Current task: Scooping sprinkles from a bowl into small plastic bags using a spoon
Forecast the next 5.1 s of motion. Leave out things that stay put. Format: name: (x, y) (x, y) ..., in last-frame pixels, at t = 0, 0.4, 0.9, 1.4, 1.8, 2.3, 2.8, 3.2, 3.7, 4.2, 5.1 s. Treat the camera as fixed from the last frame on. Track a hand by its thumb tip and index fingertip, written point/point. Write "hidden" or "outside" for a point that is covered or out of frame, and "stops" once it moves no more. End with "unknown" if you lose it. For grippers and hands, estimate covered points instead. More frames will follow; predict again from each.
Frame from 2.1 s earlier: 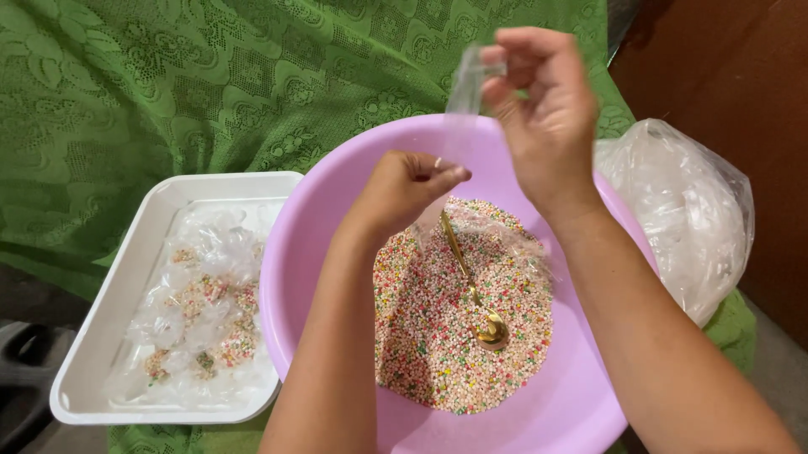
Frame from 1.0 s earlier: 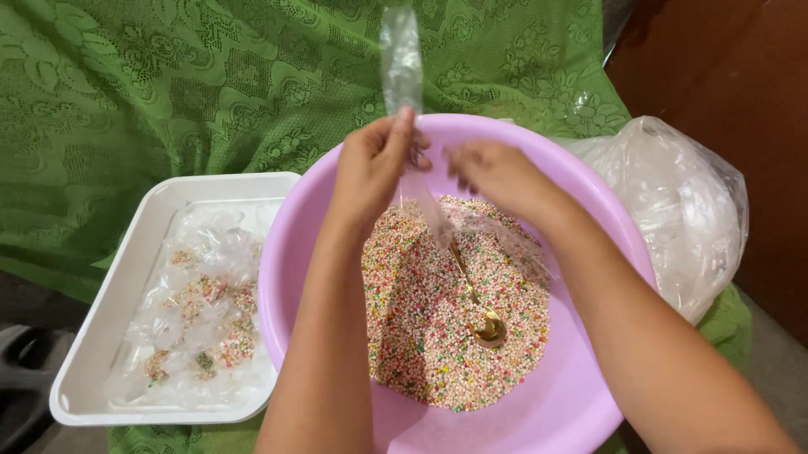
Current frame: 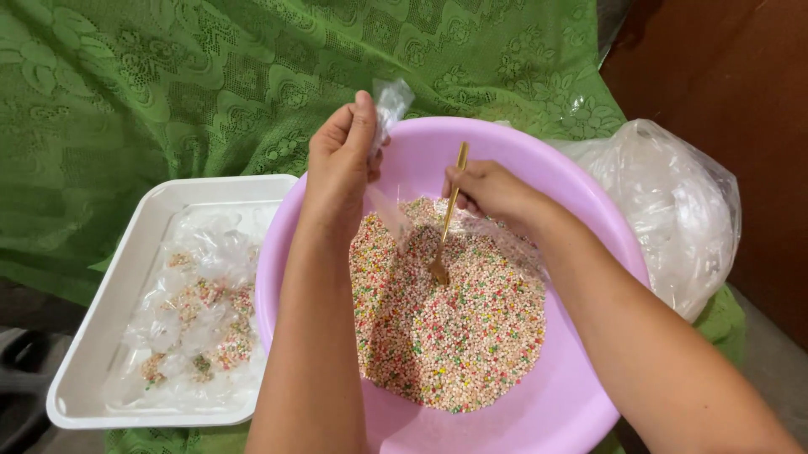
long gold spoon: (448, 221) (486, 170) (539, 117) (520, 114) (569, 73) (471, 245) (470, 293) stops
small clear plastic bag: (376, 158) (380, 188) (395, 198) (402, 204) (392, 185) (384, 168) (434, 162) (444, 132) (445, 171) (428, 139) hidden
left hand: (369, 99)/(376, 134) (389, 125)/(383, 174) (397, 132)/(401, 185) (413, 141)/(412, 196) (365, 111)/(398, 149) (353, 85)/(381, 101) (439, 150)/(448, 141) (395, 158)/(388, 160) (439, 155)/(436, 151) (429, 134)/(429, 134) (189, 213)/(155, 210)
right hand: (450, 170)/(444, 195) (522, 100)/(503, 129) (613, 56)/(580, 87) (590, 56)/(555, 86) (660, 45)/(608, 62) (451, 170)/(462, 192) (432, 126)/(451, 120) (498, 90)/(498, 93) (449, 152)/(448, 142) (430, 152)/(437, 154) (643, 233)/(646, 211)

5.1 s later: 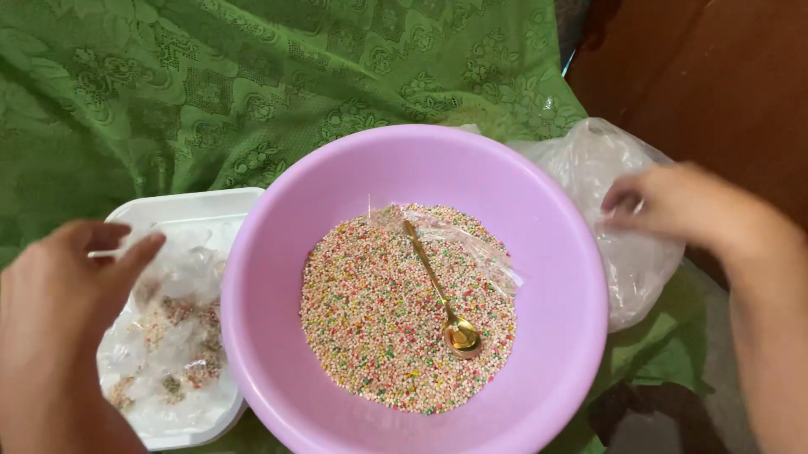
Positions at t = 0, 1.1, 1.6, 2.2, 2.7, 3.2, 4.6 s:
long gold spoon: (441, 293) (441, 293) (441, 293) (441, 293) (441, 293) (441, 293) (438, 175)
small clear plastic bag: hidden (418, 135) (408, 146) (399, 133) (400, 132) (405, 178) (338, 229)
left hand: (156, 229)/(122, 227) (435, 143)/(436, 130) (368, 184)/(362, 175) (310, 138)/(306, 143) (294, 143)/(303, 161) (416, 167)/(417, 166) (345, 142)/(354, 193)
right hand: (604, 225)/(607, 204) (446, 109)/(436, 116) (477, 93)/(458, 100) (495, 107)/(495, 91) (512, 80)/(507, 100) (411, 136)/(419, 154) (466, 124)/(454, 145)

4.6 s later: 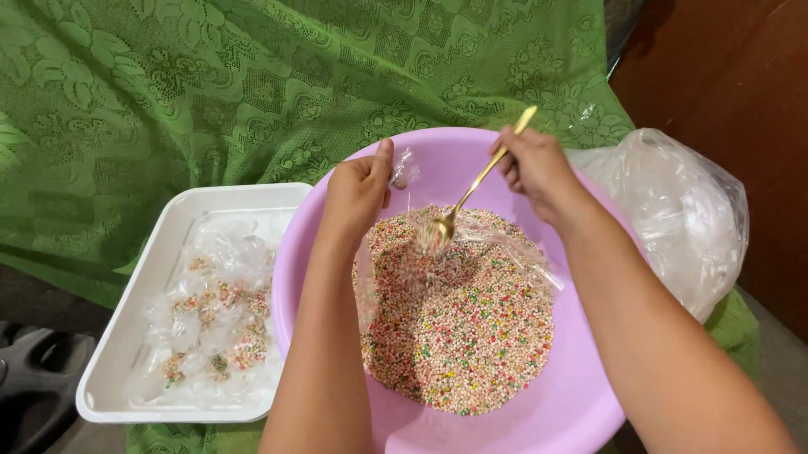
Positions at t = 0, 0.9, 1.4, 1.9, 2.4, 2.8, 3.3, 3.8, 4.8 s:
long gold spoon: (480, 179) (524, 131) (510, 123) (465, 205) (486, 179) (545, 115) (497, 179) (470, 280) (470, 280)
small clear plastic bag: (376, 227) (380, 255) (386, 253) (387, 234) (393, 246) (396, 253) (400, 223) (430, 177) (440, 192)
left hand: (389, 143)/(394, 193) (413, 163)/(425, 216) (408, 154)/(431, 206) (357, 121)/(411, 171) (380, 129)/(421, 191) (406, 148)/(427, 199) (396, 126)/(420, 143) (422, 120)/(442, 99) (435, 176)/(438, 167)
right hand: (509, 129)/(495, 150) (576, 82)/(559, 104) (554, 78)/(531, 100) (474, 147)/(471, 171) (518, 121)/(499, 142) (612, 66)/(582, 90) (516, 126)/(503, 148) (429, 159)/(421, 144) (451, 188)/(444, 176)

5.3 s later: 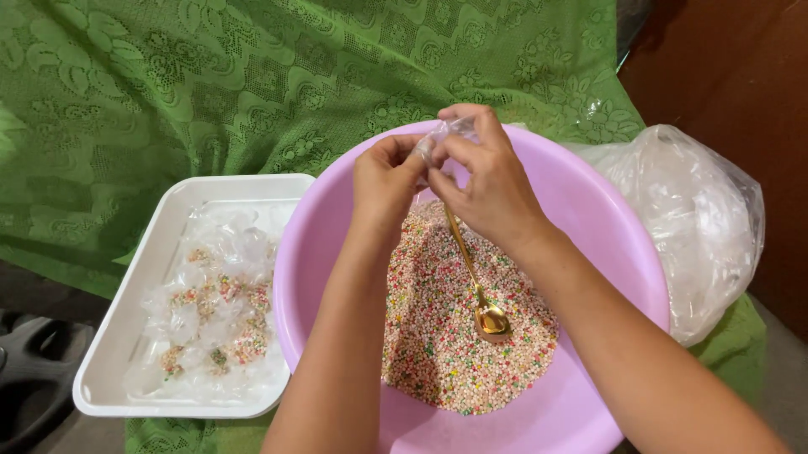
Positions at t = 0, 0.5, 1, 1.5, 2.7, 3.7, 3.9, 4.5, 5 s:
long gold spoon: (472, 274) (472, 274) (472, 274) (472, 274) (494, 208) (544, 120) (541, 120) (542, 123) (526, 111)
small clear plastic bag: (437, 144) (412, 155) hidden hidden hidden hidden hidden hidden hidden
small clear plastic bag: (505, 247) (505, 247) (519, 250) (477, 214) (380, 219) (374, 250) (376, 250) (380, 250) (396, 264)
left hand: (435, 143)/(432, 144) (405, 130)/(413, 144) (244, 220)/(214, 224) (469, 147)/(467, 143) (388, 115)/(401, 143) (401, 157)/(390, 201) (406, 160)/(401, 205) (415, 165)/(417, 185) (418, 165)/(427, 182)
right hand: (425, 174)/(441, 173) (472, 146)/(479, 124) (526, 250)/(518, 230) (488, 118)/(476, 94) (493, 143)/(488, 168) (605, 76)/(590, 94) (603, 76)/(587, 94) (606, 71)/(584, 94) (597, 68)/(565, 87)

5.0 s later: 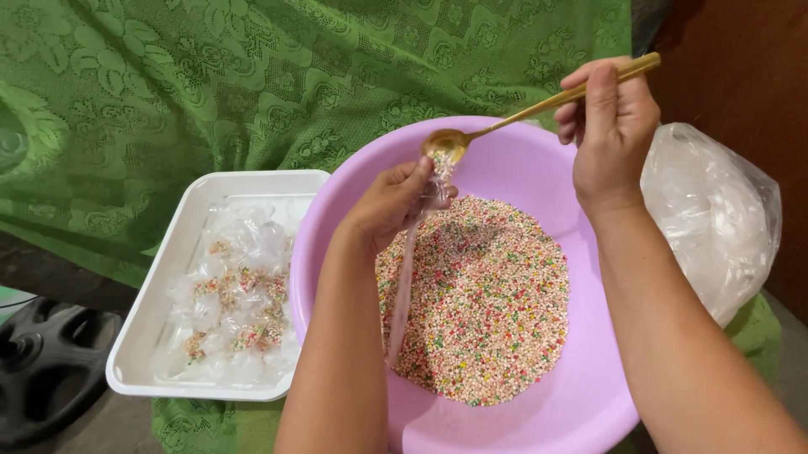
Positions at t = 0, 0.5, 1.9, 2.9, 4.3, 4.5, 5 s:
long gold spoon: (535, 108) (464, 207) (540, 120) (512, 147) (552, 118) (554, 119) (532, 110)
small clear plastic bag: (408, 259) (418, 235) (403, 266) (407, 221) (397, 253) (395, 253) (395, 239)
left hand: (431, 163)/(440, 180) (400, 127)/(431, 140) (413, 149)/(425, 201) (395, 119)/(431, 148) (444, 174)/(434, 189) (436, 164)/(429, 189) (411, 140)/(429, 177)
right hand: (609, 66)/(578, 85) (480, 157)/(477, 180) (614, 64)/(589, 89) (556, 93)/(537, 114) (636, 68)/(605, 90) (637, 67)/(605, 91) (611, 59)/(576, 81)

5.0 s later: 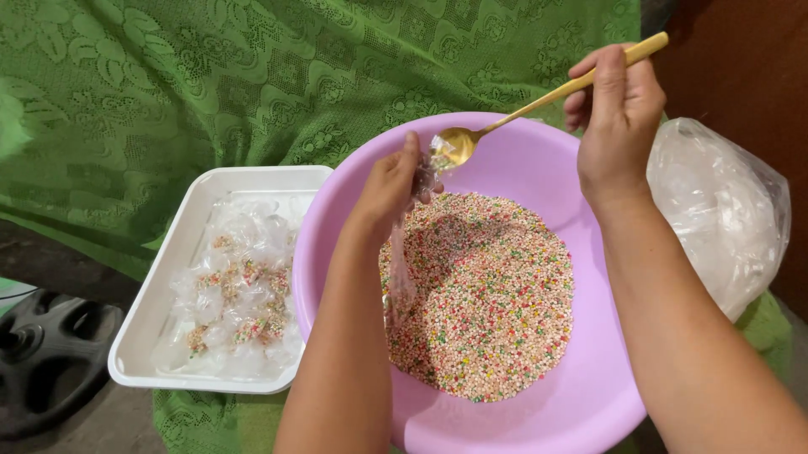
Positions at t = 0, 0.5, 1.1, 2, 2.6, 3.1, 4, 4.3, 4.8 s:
long gold spoon: (543, 101) (499, 226) (486, 278) stops
small clear plastic bag: (399, 233) (422, 162) (453, 171) (499, 136) (471, 167) (455, 143) hidden hidden hidden
left hand: (416, 134)/(433, 171) (404, 95)/(423, 106) (458, 109)/(452, 109) (459, 184)/(449, 192) (466, 159)/(464, 155) (459, 143)/(459, 145) (235, 217)/(208, 220) (308, 196)/(287, 195) (503, 204)/(485, 192)
right hand: (622, 51)/(586, 74) (497, 160)/(494, 183) (457, 144)/(468, 129) (567, 57)/(566, 59) (473, 159)/(471, 148) (465, 150)/(464, 147) (670, 222)/(671, 209) (680, 222)/(666, 219) (658, 215)/(666, 195)

